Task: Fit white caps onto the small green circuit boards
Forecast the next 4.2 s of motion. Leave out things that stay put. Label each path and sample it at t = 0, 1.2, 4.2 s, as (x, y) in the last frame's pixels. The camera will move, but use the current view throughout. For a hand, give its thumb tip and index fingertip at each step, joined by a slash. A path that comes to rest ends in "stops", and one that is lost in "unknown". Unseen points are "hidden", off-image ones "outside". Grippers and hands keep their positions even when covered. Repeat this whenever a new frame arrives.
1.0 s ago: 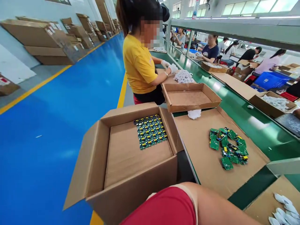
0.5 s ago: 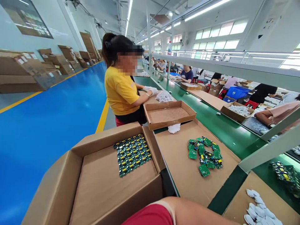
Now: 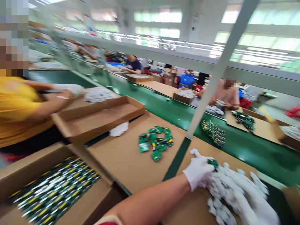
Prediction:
small green circuit board: (213, 164) (217, 180) (228, 180)
small white cap: hidden (223, 180) (229, 186)
left hand: (220, 170)/(223, 166) (220, 186)/(227, 173) (228, 183)/(233, 189)
right hand: (233, 186)/(229, 176) (227, 185)/(224, 183) (231, 181)/(220, 173)

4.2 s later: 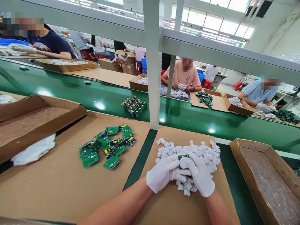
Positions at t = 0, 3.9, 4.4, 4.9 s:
small green circuit board: (184, 157) (185, 159) (182, 147) (166, 135)
small white cap: (184, 162) (184, 164) (181, 151) (166, 136)
left hand: (183, 161)/(188, 163) (183, 166)/(188, 158) (182, 146)/(182, 140) (174, 121)/(172, 117)
right hand: (186, 157)/(178, 154) (188, 160)/(176, 156) (198, 161)/(192, 145) (194, 160)/(200, 144)

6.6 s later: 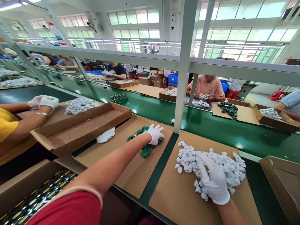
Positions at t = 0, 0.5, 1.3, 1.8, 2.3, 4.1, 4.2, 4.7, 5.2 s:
small green circuit board: (160, 140) (187, 150) (197, 163) (201, 162) (199, 157) (199, 154) (199, 155) (199, 156) (197, 155)
small white cap: hidden hidden hidden (216, 183) (210, 166) hidden (203, 164) (203, 165) (199, 163)
left hand: (155, 142)/(163, 139) (185, 156)/(185, 149) (203, 175)/(205, 166) (204, 167)/(204, 170) (199, 159)/(203, 160) (203, 161)/(207, 157) (202, 163)/(207, 157) (203, 163)/(208, 161) (201, 162)/(207, 162)
right hand: (202, 164)/(198, 154) (218, 158)/(213, 151) (208, 191)/(209, 188) (222, 176)/(220, 168) (213, 163)/(210, 159) unknown

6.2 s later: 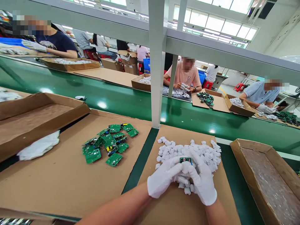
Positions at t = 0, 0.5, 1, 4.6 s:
right hand: (186, 166)/(187, 150) (186, 172)/(184, 152) (185, 166)/(180, 157) (186, 162)/(181, 155)

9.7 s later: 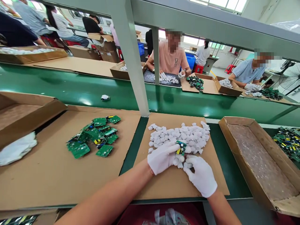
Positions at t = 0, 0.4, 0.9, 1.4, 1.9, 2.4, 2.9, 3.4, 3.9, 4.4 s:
small green circuit board: (181, 148) (178, 154) (180, 151) (181, 152) (184, 155) (184, 157) (183, 155) (183, 155) (180, 150) (179, 152)
small white cap: (188, 165) (193, 165) (199, 166) (205, 166) (195, 164) (189, 161) (188, 159) (187, 157) (185, 153) hidden
left hand: (180, 145)/(185, 145) (179, 148)/(184, 147) (182, 156)/(184, 150) (181, 153)/(187, 148) (185, 161)/(189, 150) (183, 165)/(189, 152) (183, 162)/(189, 148) (182, 161)/(187, 147) (183, 153)/(189, 149) (184, 153)/(183, 156)
right hand: (187, 165)/(186, 161) (201, 162)/(201, 160) (191, 185)/(191, 162) (202, 173)/(205, 157) (200, 167)/(199, 157) (192, 162)/(193, 162) (190, 161)/(191, 160) (189, 161)/(191, 161) (185, 158)/(185, 148) (178, 157)/(176, 151)

